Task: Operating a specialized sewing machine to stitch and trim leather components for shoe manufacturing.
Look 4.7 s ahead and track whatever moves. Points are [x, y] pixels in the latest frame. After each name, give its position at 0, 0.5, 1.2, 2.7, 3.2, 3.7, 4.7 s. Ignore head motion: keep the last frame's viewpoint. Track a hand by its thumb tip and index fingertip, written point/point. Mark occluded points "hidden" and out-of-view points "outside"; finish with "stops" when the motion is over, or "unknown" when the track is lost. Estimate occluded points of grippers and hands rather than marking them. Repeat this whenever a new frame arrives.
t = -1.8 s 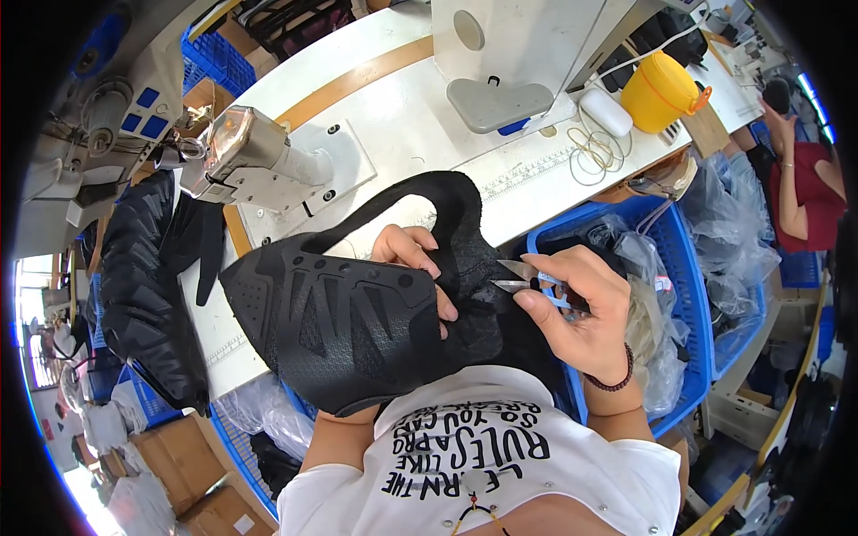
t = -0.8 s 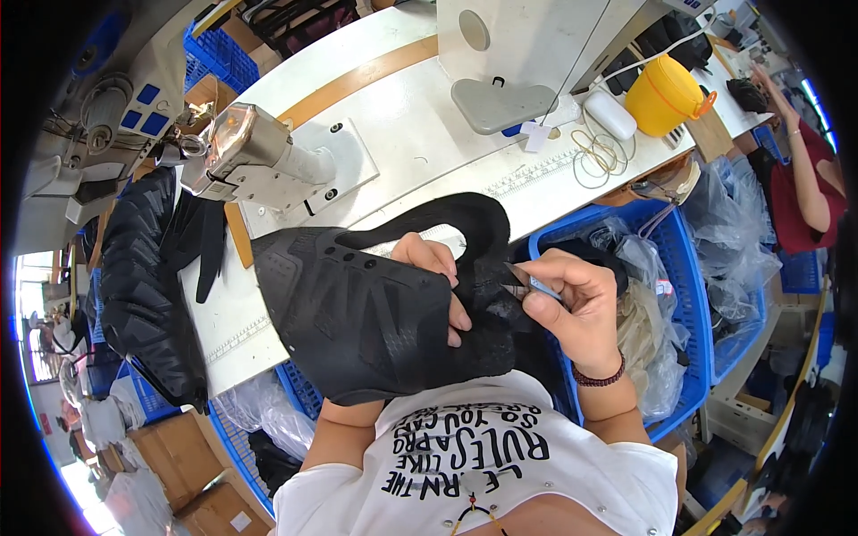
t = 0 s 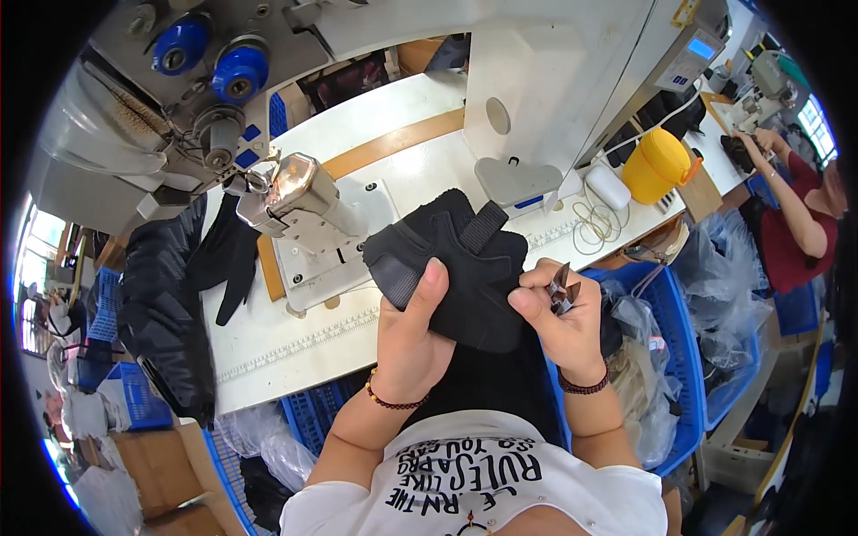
black shoe upper: [449, 272] [421, 281] [387, 301] [274, 340] [186, 369] [164, 343] [164, 343]
blue-handled thread snips: [560, 293] [547, 244] [568, 233] stops
left hand: [427, 264]/[447, 226] [413, 283]/[423, 240] [403, 333]/[412, 322] [285, 430]/[300, 403] [196, 429]/[202, 412] [177, 421]/[165, 428] [224, 284]/[216, 267]
right hand: [509, 297]/[515, 294] [535, 253]/[552, 232] [492, 306]/[472, 350] [368, 332]/[358, 328] [217, 376]/[222, 372] [258, 348]/[239, 316] [565, 318]/[568, 324]

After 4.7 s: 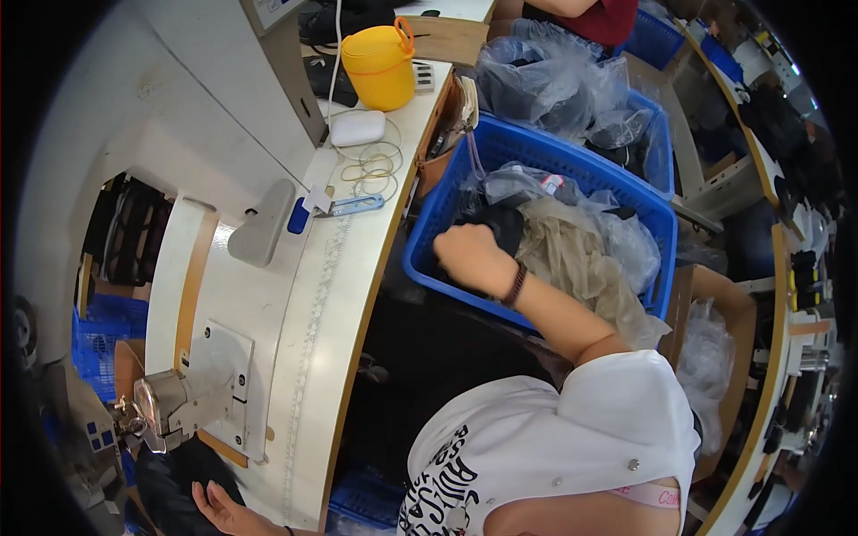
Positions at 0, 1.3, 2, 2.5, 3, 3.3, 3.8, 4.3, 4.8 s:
black shoe upper: [497, 225] [478, 248] [211, 419] [204, 419] [202, 430] stops
flat black leather overlay piece: [214, 464] [214, 464] [214, 464] [225, 472] [196, 472] [190, 475] [193, 475] [187, 483] [187, 481]
left hand: [209, 489]/[195, 483] [243, 465]/[233, 460] [262, 467]/[275, 448] [223, 446]/[206, 451] [213, 451]/[173, 444] [205, 452]/[176, 438] [203, 452]/[180, 434] [191, 452]/[170, 435] [191, 450]/[170, 433]
right hand: [439, 259]/[447, 259] [493, 223]/[497, 223] [211, 393]/[191, 404] [213, 384]/[193, 412] [213, 404]/[187, 419] [218, 414]/[198, 415] [216, 409]/[195, 418] [228, 397]/[188, 417] [225, 398]/[182, 420]

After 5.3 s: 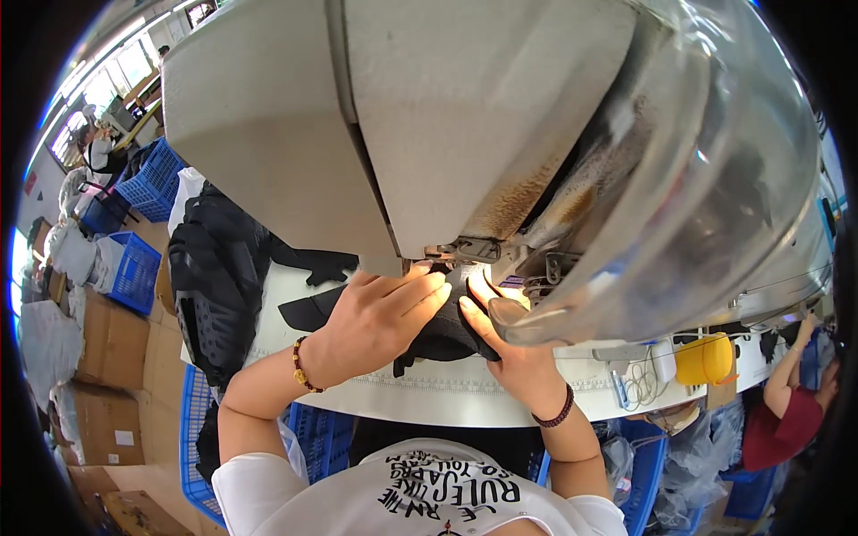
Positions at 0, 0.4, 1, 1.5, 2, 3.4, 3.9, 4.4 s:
black shoe upper: [449, 324] [442, 318] [445, 321] [449, 317] [462, 316] [463, 314] [466, 314] [470, 310]
flat black leather overlay piece: [369, 301] [397, 308] [373, 301] [373, 302] [383, 307] [428, 320] [431, 308] [427, 322]
left hand: [419, 311]/[439, 293] [421, 292]/[435, 277] [410, 310]/[434, 293] [418, 302]/[437, 287] [428, 309]/[442, 284] [427, 348]/[443, 317] [434, 348]/[448, 316] [422, 347]/[440, 310]
right hand: [486, 344]/[459, 306] [476, 334]/[461, 310] [471, 336]/[465, 322] [482, 325]/[464, 304] [494, 309]/[490, 302] [470, 347]/[477, 329] [475, 343]/[484, 324] [478, 335]/[498, 296]

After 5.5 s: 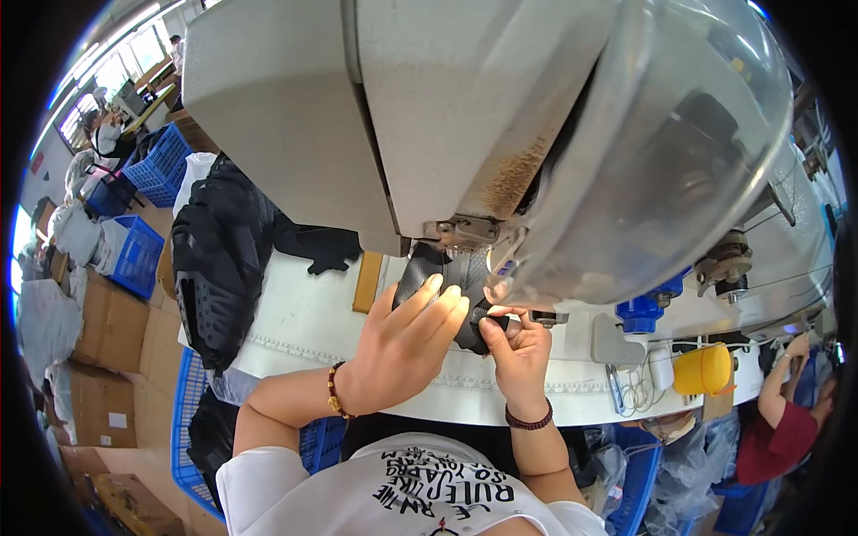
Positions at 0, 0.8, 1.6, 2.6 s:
black shoe upper: [469, 297] [467, 292] [477, 274] [457, 312]
flat black leather overlay piece: [422, 277] [433, 274] hidden [439, 263]
left hand: [439, 335]/[460, 304] [435, 311]/[459, 281] [448, 325]/[467, 294] [422, 292]/[442, 279]
right hand: [485, 325]/[490, 305] [479, 307]/[478, 308] [454, 332]/[447, 335] [501, 326]/[500, 304]

